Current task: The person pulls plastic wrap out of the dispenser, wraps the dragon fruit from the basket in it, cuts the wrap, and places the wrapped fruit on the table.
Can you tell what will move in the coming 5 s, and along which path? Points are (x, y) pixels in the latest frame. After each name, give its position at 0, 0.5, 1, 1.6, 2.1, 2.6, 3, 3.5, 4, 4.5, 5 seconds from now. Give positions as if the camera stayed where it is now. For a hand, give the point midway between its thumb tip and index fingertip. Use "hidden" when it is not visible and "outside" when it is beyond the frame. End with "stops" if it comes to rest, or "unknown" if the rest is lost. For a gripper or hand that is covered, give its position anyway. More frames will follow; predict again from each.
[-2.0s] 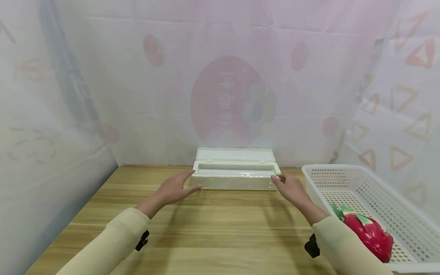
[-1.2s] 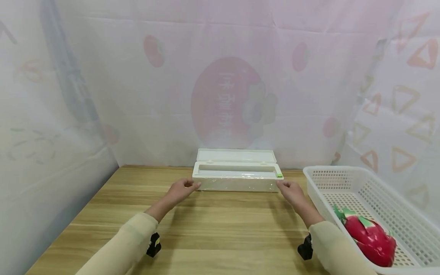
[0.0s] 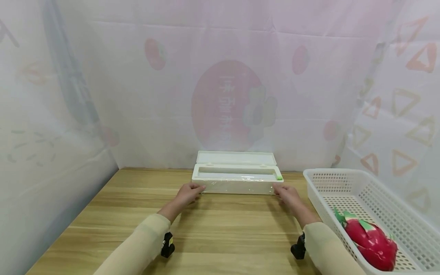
right hand: (268, 187) (266, 186) (263, 186) (264, 185) (266, 184) (268, 184) (269, 183) (271, 181) (272, 179) (275, 178) (277, 176)

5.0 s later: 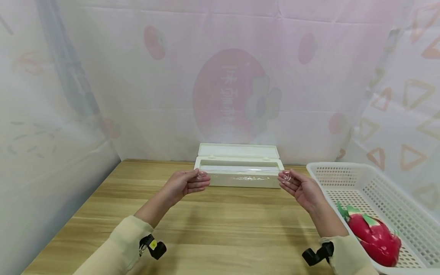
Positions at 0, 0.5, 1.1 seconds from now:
right hand: (280, 170) (283, 168) (290, 166)

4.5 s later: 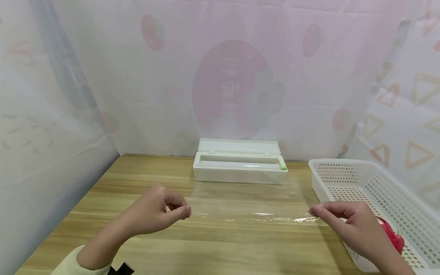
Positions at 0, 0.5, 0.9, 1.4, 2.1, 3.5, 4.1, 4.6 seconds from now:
clear plastic wrap sheet: (245, 196) (243, 204) (242, 209) (240, 217) stops
left hand: (182, 215) (183, 232) (184, 239) (189, 240) (194, 232) stops
right hand: (306, 212) (295, 228) (286, 237) (281, 248) (285, 243) (276, 241) stops

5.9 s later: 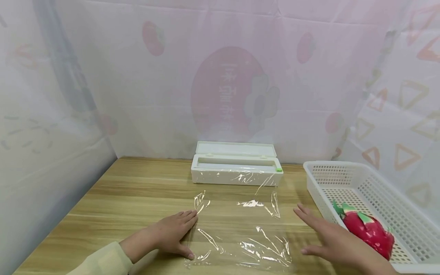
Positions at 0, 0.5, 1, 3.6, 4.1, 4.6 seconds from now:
red dragon fruit with green leaves: (368, 233) (368, 233) (368, 233) hidden hidden (365, 223)
right hand: (289, 228) (315, 207) (340, 200) unknown

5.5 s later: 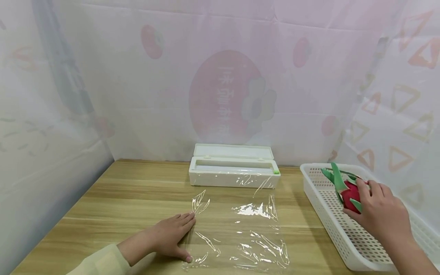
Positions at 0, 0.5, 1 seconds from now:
red dragon fruit with green leaves: (362, 199) (359, 194) (353, 187)
right hand: (345, 196) (340, 189) (335, 184)

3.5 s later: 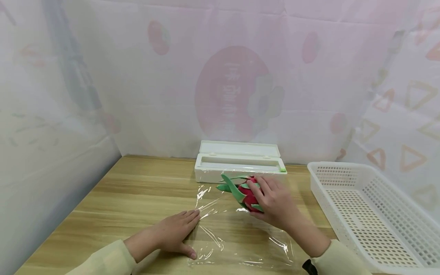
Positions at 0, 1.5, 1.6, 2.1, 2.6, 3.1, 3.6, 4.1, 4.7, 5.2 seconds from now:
red dragon fruit with green leaves: (254, 195) (244, 202) stops
right hand: (243, 197) (230, 206) (231, 206) (231, 206) (230, 208) (230, 210) (229, 210) (230, 208) (245, 204) (256, 210)

